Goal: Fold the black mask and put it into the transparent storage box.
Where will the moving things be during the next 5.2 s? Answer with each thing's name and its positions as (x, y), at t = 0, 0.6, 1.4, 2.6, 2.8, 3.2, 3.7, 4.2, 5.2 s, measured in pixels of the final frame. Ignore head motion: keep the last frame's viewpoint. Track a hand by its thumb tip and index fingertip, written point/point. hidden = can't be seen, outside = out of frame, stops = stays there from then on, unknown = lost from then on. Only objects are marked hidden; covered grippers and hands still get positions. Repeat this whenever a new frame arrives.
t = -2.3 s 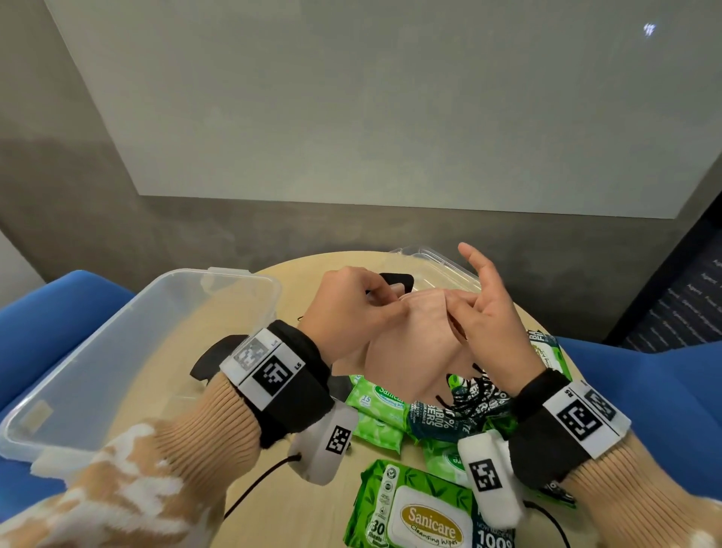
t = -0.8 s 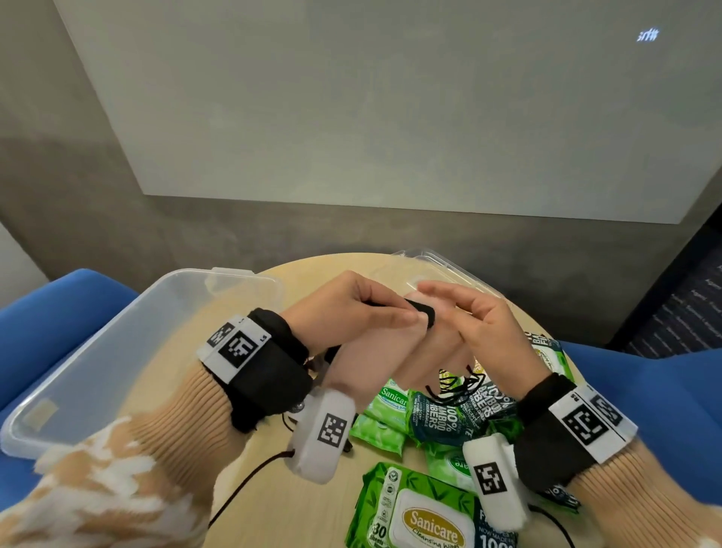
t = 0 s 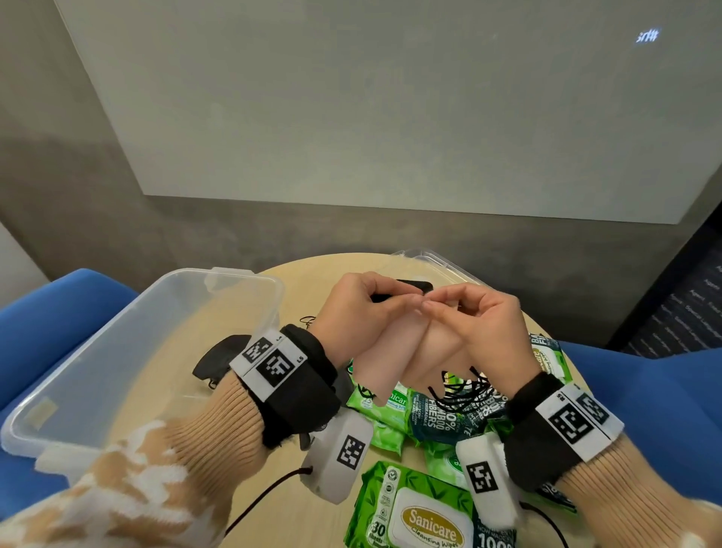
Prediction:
stack of pink face masks: (434, 348) (421, 341) (415, 355) (403, 302) (402, 304) (390, 290) (410, 321) (414, 322) (394, 347)
black face mask: (406, 289) (306, 297) (336, 344) (351, 330) (350, 328) (335, 321) (355, 338) (320, 332) (397, 301)
left hand: (417, 294)/(423, 293) (306, 248)/(330, 244) (405, 331)/(402, 323) (388, 282)/(360, 255) (386, 278)/(359, 252) (370, 270)/(347, 247) (404, 289)/(383, 265) (353, 295)/(342, 273) (385, 300)/(392, 277)
right hand: (422, 307)/(424, 299) (433, 313)/(436, 305) (435, 295)/(444, 250) (413, 311)/(439, 258) (408, 311)/(432, 258) (421, 328)/(426, 292) (408, 304)/(426, 235) (432, 308)/(447, 271) (397, 323)/(421, 280)

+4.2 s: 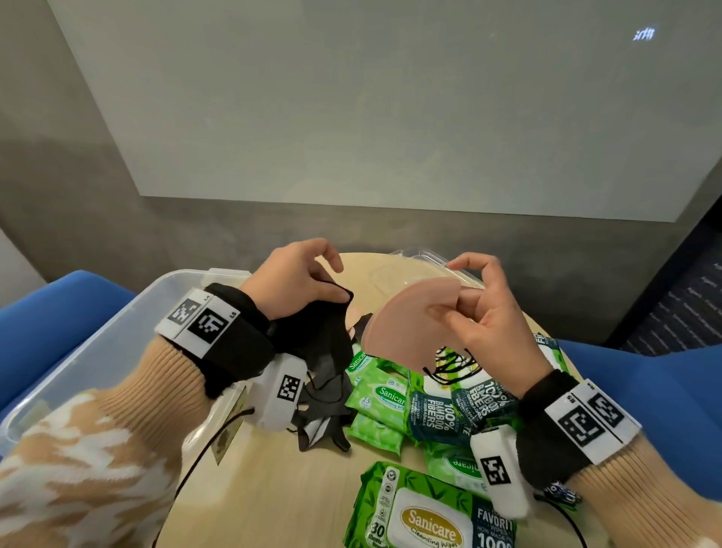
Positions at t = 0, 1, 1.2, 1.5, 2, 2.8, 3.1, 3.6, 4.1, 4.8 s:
stack of pink face masks: (412, 322) (392, 347) (395, 347) (389, 338) (399, 331) (405, 325) (400, 328) (400, 329) (412, 322) (436, 319)
black face mask: (318, 333) (395, 301) (383, 305) hidden hidden (363, 319) hidden hidden hidden hidden
left hand: (351, 296)/(339, 273) (383, 301)/(390, 277) (405, 317)/(393, 282) (396, 302)/(390, 268) (383, 378)/(386, 286) (376, 364)/(394, 292) (401, 305)/(397, 282) (396, 285)/(392, 294) (384, 318)/(401, 284) (343, 367)/(330, 321)
right hand: (430, 308)/(445, 271) (395, 324)/(419, 280) (399, 319)/(425, 277) (393, 318)/(411, 252) (412, 306)/(435, 236) (409, 322)/(437, 241) (407, 314)/(426, 233) (408, 307)/(422, 241) (420, 318)/(405, 319) (440, 317)/(433, 303)

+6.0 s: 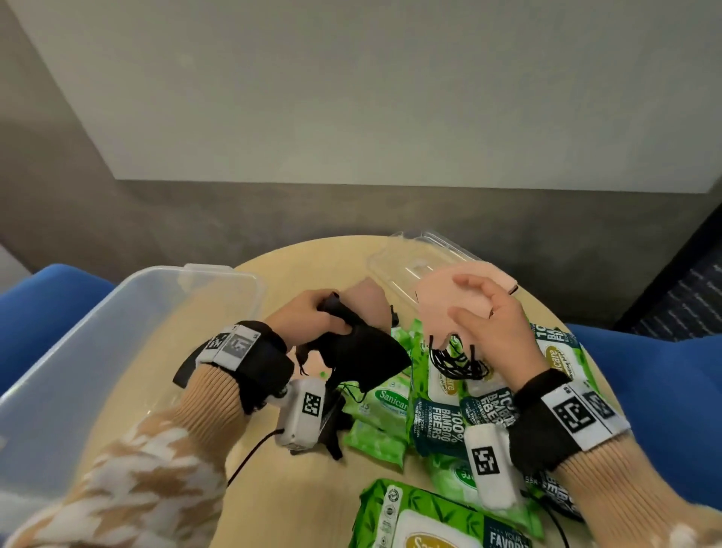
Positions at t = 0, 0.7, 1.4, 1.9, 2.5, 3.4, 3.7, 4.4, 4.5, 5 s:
stack of pink face masks: (457, 305) (469, 300) (464, 320) (450, 333) (442, 321) (433, 326) (430, 321) (442, 311) (441, 307) (451, 305)
black face mask: (341, 328) (340, 335) (342, 328) (373, 351) (354, 345) (342, 352) (339, 346) (359, 334) (358, 332) (351, 331)
black face mask: (375, 356) (410, 435) outside stops
pink face mask: (368, 303) (409, 306) (417, 335) (419, 375) (413, 358) (403, 334) (394, 325) (411, 317) (412, 315) (423, 312)
left hand: (344, 329)/(350, 316) (370, 338)/(370, 313) (360, 277)/(370, 292) (413, 357)/(413, 324) (392, 333)/(383, 324) (364, 302)/(351, 308) (352, 293)/(344, 303) (378, 282)/(393, 274) (376, 278)/(387, 271) (387, 275)/(377, 267)
right hand: (449, 308)/(450, 279) (417, 334)/(441, 282) (432, 340)/(446, 274) (407, 359)/(414, 288) (425, 330)/(428, 259) (456, 318)/(443, 253) (432, 325)/(447, 250) (439, 316)/(465, 243) (442, 314)/(467, 242) (452, 309)/(484, 233)

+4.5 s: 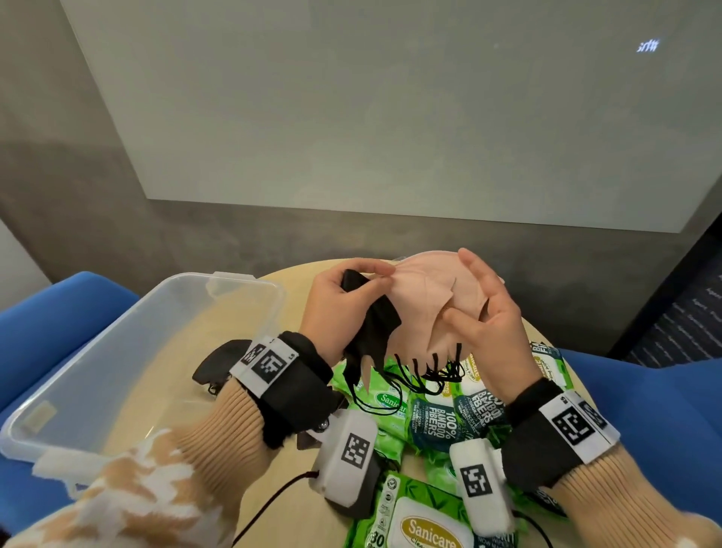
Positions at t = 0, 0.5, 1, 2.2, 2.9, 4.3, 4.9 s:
stack of pink face masks: (438, 305) (446, 304) (438, 301) (432, 318) (429, 351) (442, 351) (454, 346)
black face mask: (371, 320) (367, 316) (379, 320) (375, 324) (376, 332) (390, 316) (404, 316)
pink face mask: (414, 313) (423, 310) (422, 306) (413, 330) hidden hidden hidden
left hand: (387, 278)/(396, 272) (397, 273)/(389, 266) (400, 281)/(384, 278) (413, 292)/(412, 271) (423, 304)/(421, 281) (391, 265)/(383, 248) (370, 287)/(352, 280)
right hand: (438, 312)/(459, 253) (447, 308)/(473, 247) (438, 311)/(457, 251) (419, 320)/(439, 249) (421, 322)/(433, 249) (422, 295)/(413, 282) (429, 310)/(446, 260)

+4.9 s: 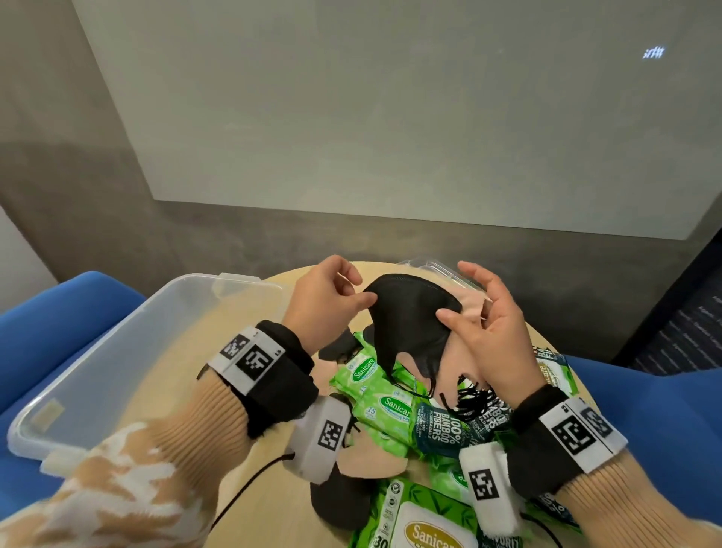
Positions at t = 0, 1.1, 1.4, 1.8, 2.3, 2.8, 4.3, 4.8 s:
stack of pink face masks: (460, 350) (415, 365) (412, 358) (410, 345) (408, 344) (405, 344) (436, 352) (450, 350)
black face mask: (411, 320) (414, 297) (424, 287) (441, 292) (437, 293) hidden hidden hidden
black face mask: (343, 499) (343, 499) (343, 499) (343, 499) (343, 499) (343, 499) (346, 509) (361, 398)
black face mask with white lining: hidden (338, 410) (338, 410) (338, 410) (338, 410) (338, 410) hidden (335, 331)
pink face mask: (370, 455) (370, 455) (370, 455) (370, 455) (370, 455) (370, 455) (357, 469) (378, 356)
left hand: (376, 291)/(359, 283) (426, 331)/(413, 320) (417, 318)/(410, 312) (411, 294)/(411, 293) (409, 294)/(412, 272) (394, 382)/(405, 291) (340, 442)/(335, 441) (341, 356)/(349, 341)
right hand: (436, 314)/(454, 264) (400, 346)/(446, 245) (436, 304)/(465, 241) (429, 307)/(450, 237) (437, 319)/(443, 249) (414, 325)/(440, 260) (446, 349)/(432, 316) (451, 347)/(447, 310)

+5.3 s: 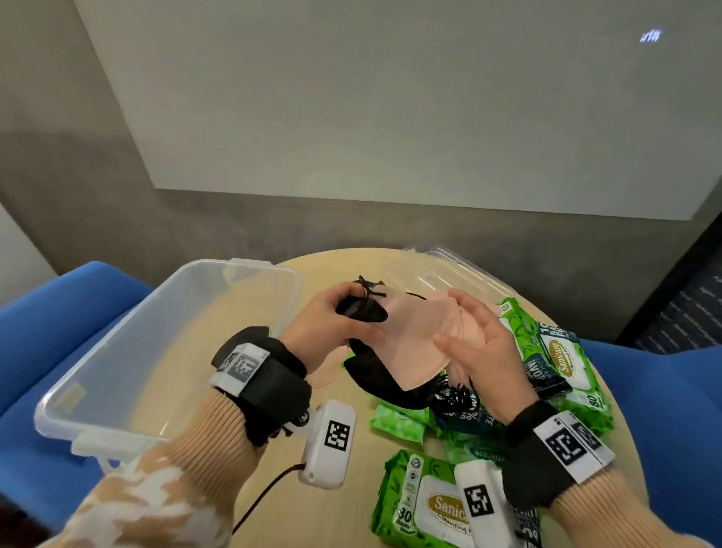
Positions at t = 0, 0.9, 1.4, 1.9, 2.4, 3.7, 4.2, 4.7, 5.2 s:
stack of pink face masks: (457, 337) (440, 329) (443, 335) (443, 324) (445, 348) (441, 345) (429, 347) (449, 336) (457, 332)
black face mask with white lining: (361, 308) (395, 291) (392, 316) (348, 333) (384, 355) (378, 287) (419, 303) (446, 285) (446, 291)
pink face mask: (411, 339) (407, 338) (431, 303) (396, 277) (432, 305) hidden hidden hidden hidden
left hand: (381, 338)/(378, 303) (384, 323)/(405, 324) (417, 327)/(413, 323) (368, 283)/(363, 292) (410, 294)/(398, 310) (360, 276)/(365, 256) (398, 293)/(410, 267) (428, 357)/(410, 341) (381, 288)/(392, 285)
right hand: (432, 340)/(444, 291) (425, 325)/(445, 280) (446, 299)/(441, 275) (446, 317)/(446, 259) (430, 333)/(445, 255) (466, 323)/(436, 305) (445, 292)/(428, 292) (478, 290)/(490, 258) (493, 294)/(497, 263)

